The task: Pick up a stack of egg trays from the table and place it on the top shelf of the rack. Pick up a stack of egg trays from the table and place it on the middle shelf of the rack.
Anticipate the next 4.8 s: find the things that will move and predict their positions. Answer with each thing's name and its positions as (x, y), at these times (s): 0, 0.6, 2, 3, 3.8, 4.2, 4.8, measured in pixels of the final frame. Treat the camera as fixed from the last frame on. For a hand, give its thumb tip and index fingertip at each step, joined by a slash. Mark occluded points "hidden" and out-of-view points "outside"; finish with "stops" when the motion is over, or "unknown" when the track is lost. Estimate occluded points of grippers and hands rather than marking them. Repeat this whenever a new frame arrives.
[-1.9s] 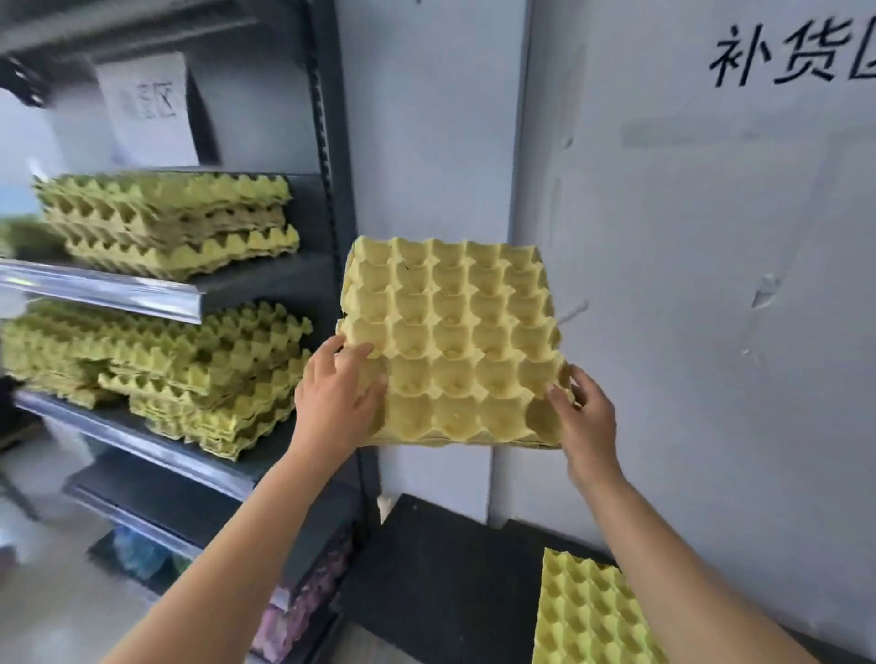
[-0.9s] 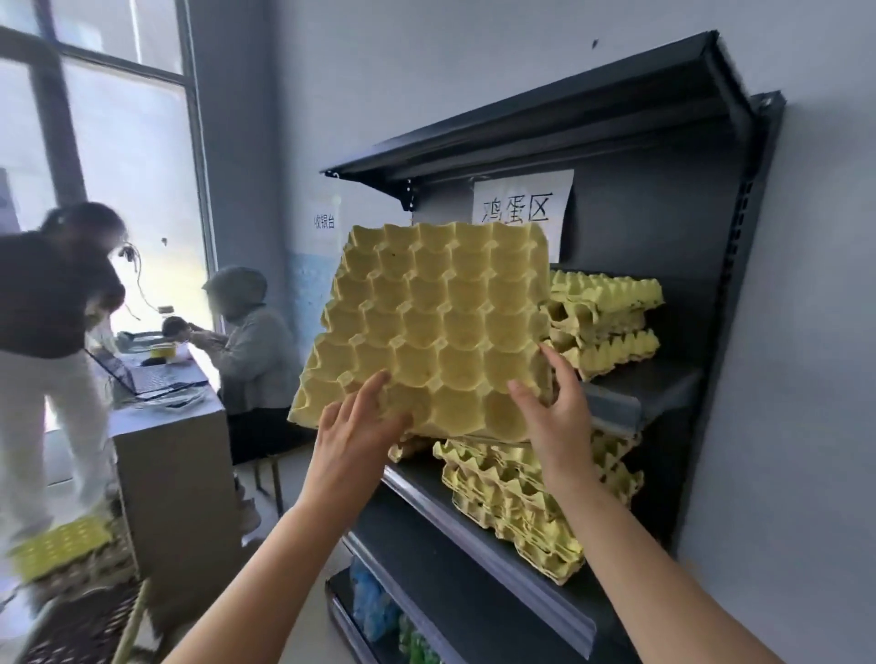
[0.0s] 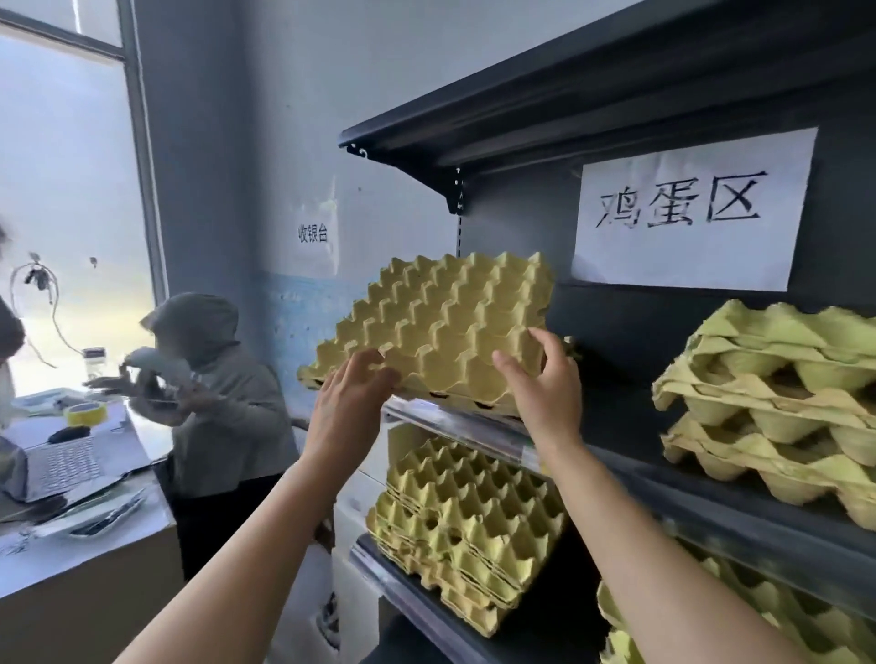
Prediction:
yellow-beige egg tray stack: (438, 331) (441, 312) (477, 331) stops
left hand: (376, 401)/(393, 382) (399, 336)/(413, 325) outside unknown
right hand: (497, 348)/(525, 328) (480, 305)/(509, 305) outside unknown

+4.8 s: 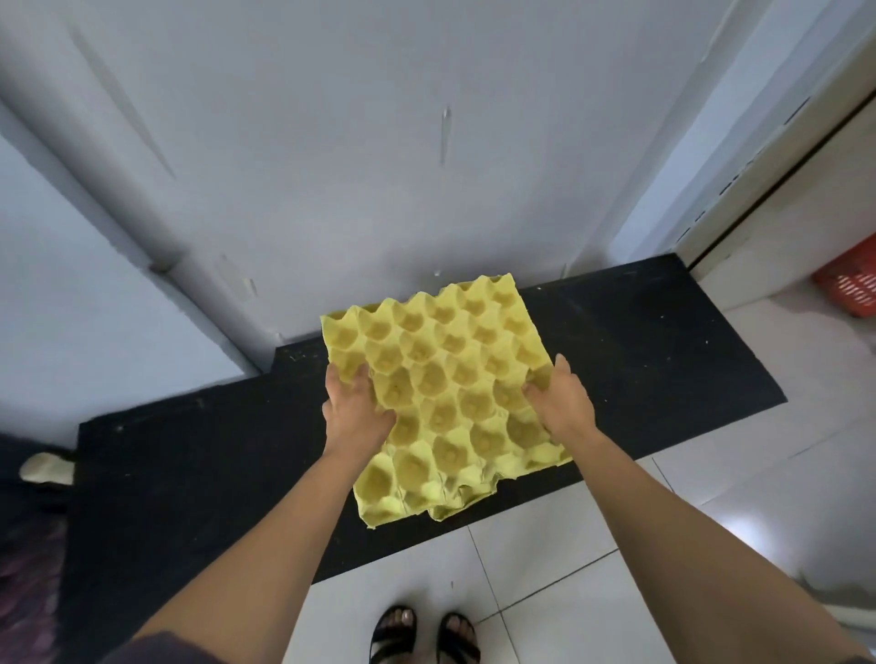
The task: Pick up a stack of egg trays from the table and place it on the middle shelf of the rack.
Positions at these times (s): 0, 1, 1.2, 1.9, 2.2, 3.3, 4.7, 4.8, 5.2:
yellow egg tray stack: (441, 397) (39, 474) hidden hidden hidden hidden hidden hidden hidden
left hand: (392, 410)/(361, 361) outside/(83, 533) unknown
right hand: (527, 384)/(556, 360) (514, 403)/(455, 334) (218, 585)/(156, 450) unknown

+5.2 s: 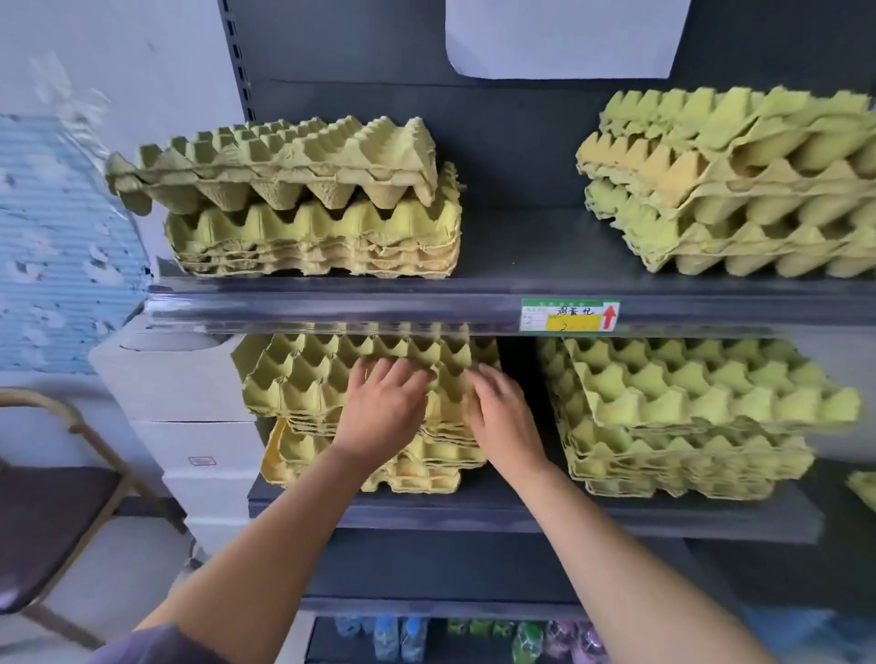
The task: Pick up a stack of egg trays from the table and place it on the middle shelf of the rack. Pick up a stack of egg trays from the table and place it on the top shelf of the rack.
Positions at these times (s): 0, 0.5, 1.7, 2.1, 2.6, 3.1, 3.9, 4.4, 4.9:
left hand: (415, 404)/(419, 381) (720, 436)/(728, 421) outside outside outside outside outside outside outside
right hand: (466, 394)/(466, 366) (793, 435)/(781, 419) outside outside outside outside outside outside outside

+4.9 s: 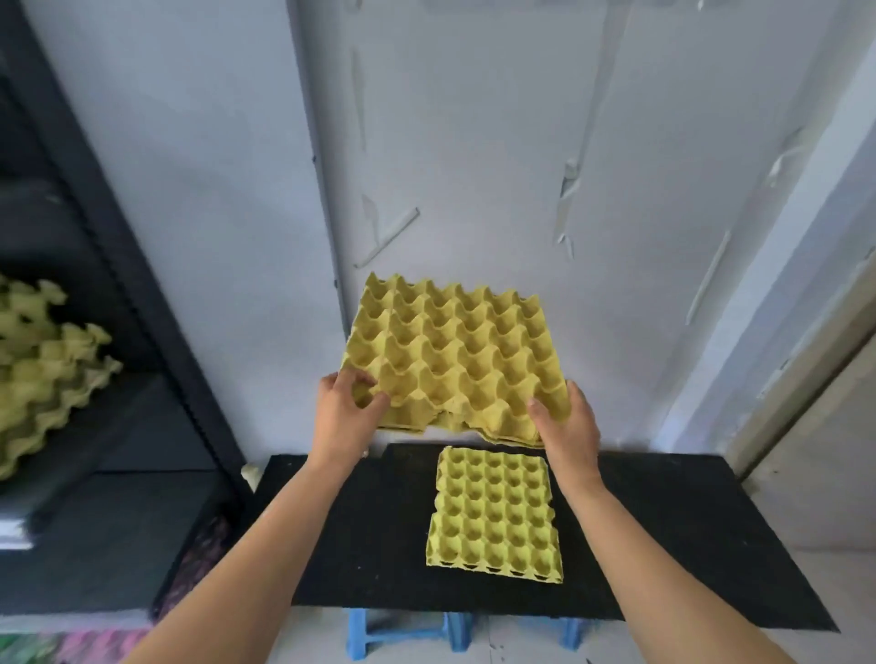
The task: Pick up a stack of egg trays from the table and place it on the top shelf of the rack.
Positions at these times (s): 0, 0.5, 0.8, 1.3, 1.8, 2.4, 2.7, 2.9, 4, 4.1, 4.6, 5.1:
yellow egg tray stack: (454, 361) (233, 335) outside outside outside outside outside outside stops
bright yellow egg tray stack: (494, 513) (494, 513) (494, 513) (494, 513) (494, 513) (494, 513) (494, 513) (494, 513) (494, 513) (494, 513) (494, 513) (480, 500)
left hand: (384, 392)/(373, 380) (55, 425)/outside outside unknown
right hand: (525, 397)/(548, 381) (325, 372)/(348, 342) outside/(56, 286) outside outside outside outside outside (351, 341)/(364, 322) (393, 366)/(405, 350) (508, 472)/(521, 464) (528, 525)/(541, 522)

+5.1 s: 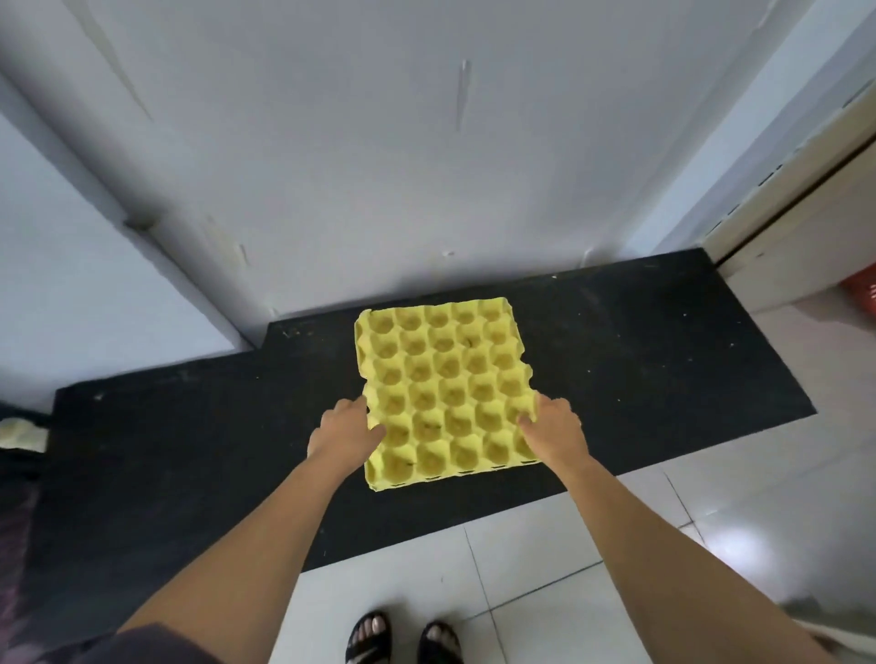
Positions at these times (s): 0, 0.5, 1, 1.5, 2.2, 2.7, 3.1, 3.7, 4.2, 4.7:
bright yellow egg tray stack: (445, 392) (444, 394) (438, 385) (403, 240) hidden hidden hidden hidden hidden hidden
left hand: (382, 424)/(363, 401) (389, 421)/(364, 406) (368, 412)/(344, 390) (265, 279)/(206, 232) unknown
right hand: (520, 413)/(534, 400) (523, 418)/(538, 414) (527, 402)/(540, 402) (556, 285)/(591, 249) unknown

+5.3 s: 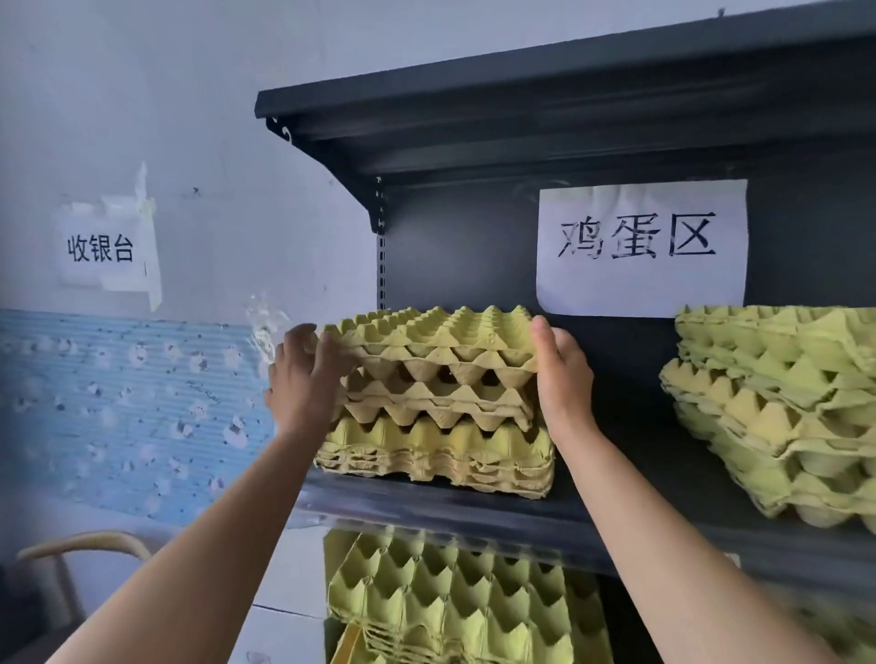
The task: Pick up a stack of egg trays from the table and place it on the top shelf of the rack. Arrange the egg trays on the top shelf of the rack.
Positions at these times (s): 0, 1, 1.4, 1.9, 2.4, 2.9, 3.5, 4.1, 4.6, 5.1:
yellow-beige egg tray stack: (435, 403) (418, 399) (420, 400) (442, 388) (434, 398) (440, 396) (401, 421) (424, 433) (406, 437) (412, 412)
bright yellow egg tray stack: (435, 342) (407, 356) (409, 356) (429, 337) (423, 356) (431, 354) (390, 358) (417, 378) (393, 379) (402, 361)
left hand: (325, 336)/(315, 330) (308, 363)/(308, 370) (311, 356)/(310, 365) (337, 350)/(327, 350) (335, 350)/(339, 367) (347, 359)/(353, 374) (325, 430)/(309, 334) (406, 451)/(413, 360) (358, 406)/(359, 344) (353, 424)/(362, 349)
right hand: (537, 317)/(524, 336) (503, 358)/(513, 350) (496, 354)/(517, 377) (530, 347)/(543, 350) (489, 369)/(519, 331) (435, 397)/(410, 356) (491, 409)/(454, 372) (549, 423)/(523, 371) (417, 375)/(426, 350) (420, 432)/(416, 364)

